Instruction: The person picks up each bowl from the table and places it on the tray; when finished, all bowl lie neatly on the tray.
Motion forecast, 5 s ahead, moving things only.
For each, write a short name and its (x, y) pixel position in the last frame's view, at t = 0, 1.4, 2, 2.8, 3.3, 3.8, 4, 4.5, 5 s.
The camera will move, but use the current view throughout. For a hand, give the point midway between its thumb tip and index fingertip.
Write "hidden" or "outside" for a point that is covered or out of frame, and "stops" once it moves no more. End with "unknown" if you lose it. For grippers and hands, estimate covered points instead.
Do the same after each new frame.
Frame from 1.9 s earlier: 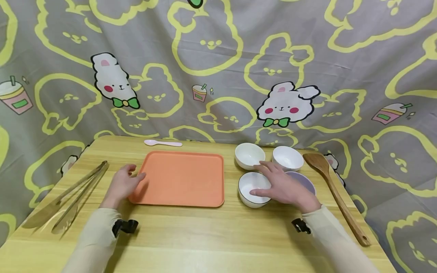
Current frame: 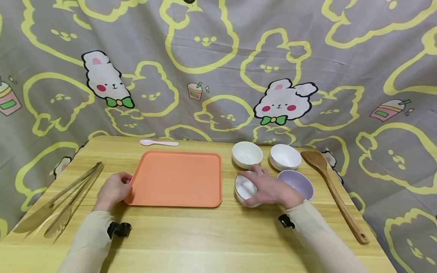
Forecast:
white bowl with dark rim: (251, 190) (216, 173) (205, 168) (187, 163) (176, 161) (168, 158) (164, 158) (158, 158) (158, 157)
right hand: (241, 189) (205, 176) (195, 173) (175, 165) (164, 162) (155, 160) (151, 159) (146, 161) (144, 159)

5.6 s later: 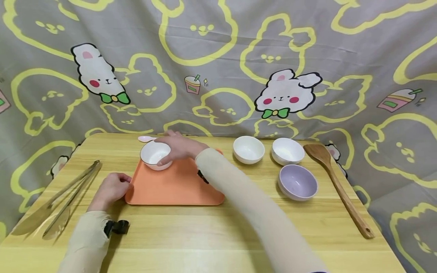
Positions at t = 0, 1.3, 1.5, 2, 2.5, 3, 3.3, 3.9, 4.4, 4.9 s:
right hand: (154, 153) (192, 169) (196, 172) (204, 175) (215, 177) (225, 180) (232, 181) (246, 183) (262, 183) (275, 182)

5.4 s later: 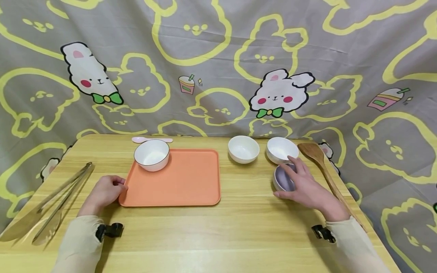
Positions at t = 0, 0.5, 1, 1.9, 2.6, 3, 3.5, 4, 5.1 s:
purple bowl: (292, 180) (292, 180) (292, 179) (290, 179) (284, 175) (275, 172) (266, 171) (253, 168) (228, 165)
right hand: (278, 179) (282, 178) (278, 176) (279, 179) (273, 176) (264, 175) (255, 175) (243, 174) (217, 172)

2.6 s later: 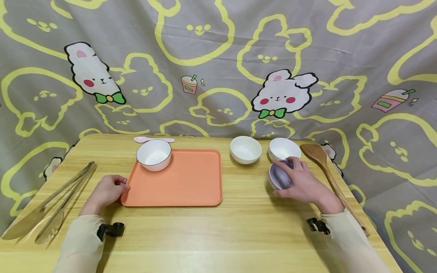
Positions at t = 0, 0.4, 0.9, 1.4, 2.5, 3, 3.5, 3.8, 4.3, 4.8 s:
purple bowl: (286, 176) (278, 173) (269, 172) (255, 169) (230, 165) (222, 163) (213, 160) (208, 158) (202, 155) (200, 155)
right hand: (275, 177) (267, 176) (258, 175) (245, 175) (219, 172) (210, 167) (200, 165) (195, 163) (189, 160) (187, 159)

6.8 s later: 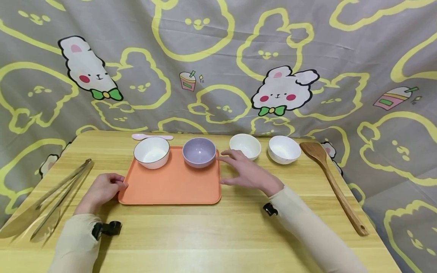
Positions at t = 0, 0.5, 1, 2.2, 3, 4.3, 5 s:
right hand: (219, 170) (231, 176) (243, 181) (259, 178) (271, 165) (274, 144) (274, 145)

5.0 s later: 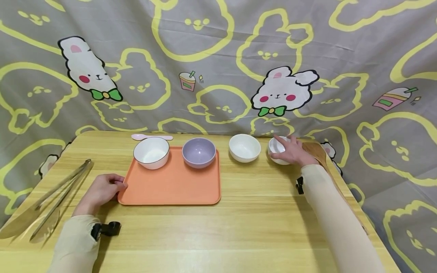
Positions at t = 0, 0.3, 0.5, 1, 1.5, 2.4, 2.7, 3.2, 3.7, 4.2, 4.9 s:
plain white bowl: (283, 150) (283, 151) (283, 151) (288, 153) (288, 160) (275, 175) (267, 179) (248, 183) (226, 182) (206, 180) (176, 176)
right hand: (273, 145) (273, 146) (274, 146) (278, 148) (278, 158) (265, 177) (257, 182) (239, 190) (216, 190) (195, 188) (162, 185)

